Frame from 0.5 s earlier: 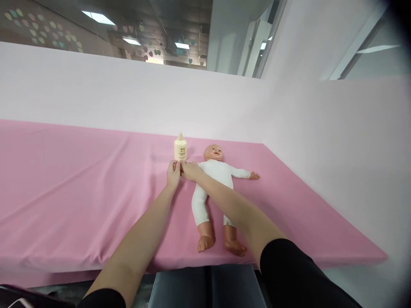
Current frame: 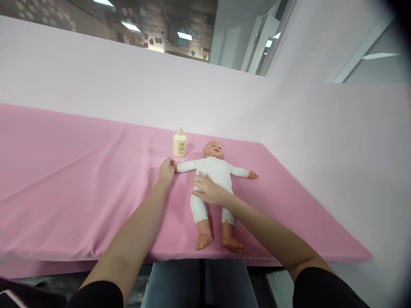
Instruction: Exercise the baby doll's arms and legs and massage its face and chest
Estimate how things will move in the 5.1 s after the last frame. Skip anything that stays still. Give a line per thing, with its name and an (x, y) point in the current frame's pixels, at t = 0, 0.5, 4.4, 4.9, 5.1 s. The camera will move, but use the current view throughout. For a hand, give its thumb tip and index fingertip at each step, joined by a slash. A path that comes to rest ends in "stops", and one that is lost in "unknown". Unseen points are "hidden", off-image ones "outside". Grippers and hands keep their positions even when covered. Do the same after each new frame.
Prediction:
left hand: (172, 168)/(176, 164) (201, 174)/(208, 172) unknown
right hand: (191, 194)/(187, 186) (207, 250)/(204, 244) (228, 186)/(218, 182) (229, 186)/(223, 184) (230, 185)/(234, 176)

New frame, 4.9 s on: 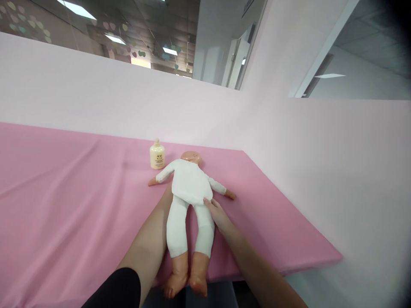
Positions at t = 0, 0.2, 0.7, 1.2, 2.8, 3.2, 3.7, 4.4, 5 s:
right hand: (205, 199)/(200, 197) (206, 198)/(212, 187) (189, 177)/(194, 167) (183, 173)/(187, 165) (186, 206)/(180, 202) (198, 194)/(193, 185) (186, 181)/(179, 177) (194, 191)/(199, 180) (194, 176)/(199, 168)

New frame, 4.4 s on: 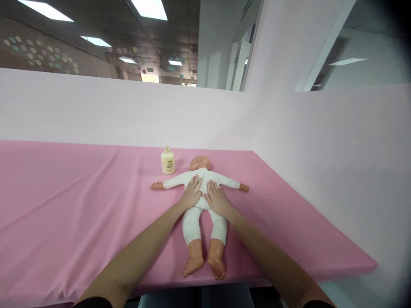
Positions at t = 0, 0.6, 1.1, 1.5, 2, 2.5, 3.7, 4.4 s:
left hand: (201, 190)/(203, 179) (200, 189)/(197, 177) (200, 198)/(204, 195) (199, 186)/(199, 186) (201, 178)/(198, 181) (203, 188)/(199, 184) (203, 183)/(199, 188) (196, 177)/(197, 182)
right hand: (203, 193)/(208, 182) (203, 179)/(207, 170) (213, 198)/(207, 192) (211, 187)/(207, 182) (204, 176)/(207, 180) (206, 188)/(207, 184) (206, 182)/(206, 184) (207, 173)/(208, 180)

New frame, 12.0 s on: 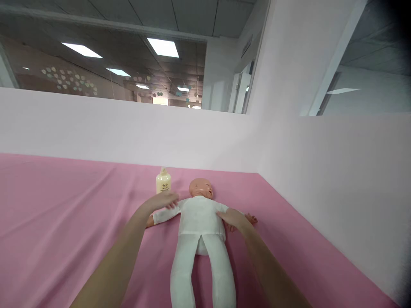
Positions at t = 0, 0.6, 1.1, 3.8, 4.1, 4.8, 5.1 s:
left hand: (183, 197)/(180, 204) (194, 182)/(193, 172) (199, 187)/(200, 179) (195, 186)/(189, 179) (195, 187)/(192, 178) (195, 186)/(199, 181) (195, 186)/(194, 178)
right hand: (219, 212)/(223, 220) (187, 228)/(185, 217) (193, 216)/(190, 222) (201, 186)/(202, 182) (200, 187)/(202, 180) stops

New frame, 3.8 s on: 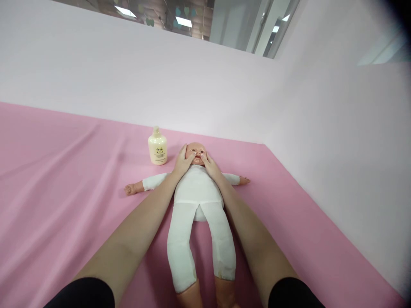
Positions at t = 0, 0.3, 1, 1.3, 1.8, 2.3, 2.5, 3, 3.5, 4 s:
left hand: (195, 153)/(187, 143) (195, 153)/(191, 143) (195, 153)/(200, 147) (194, 153)/(193, 143) (189, 148)/(190, 144) stops

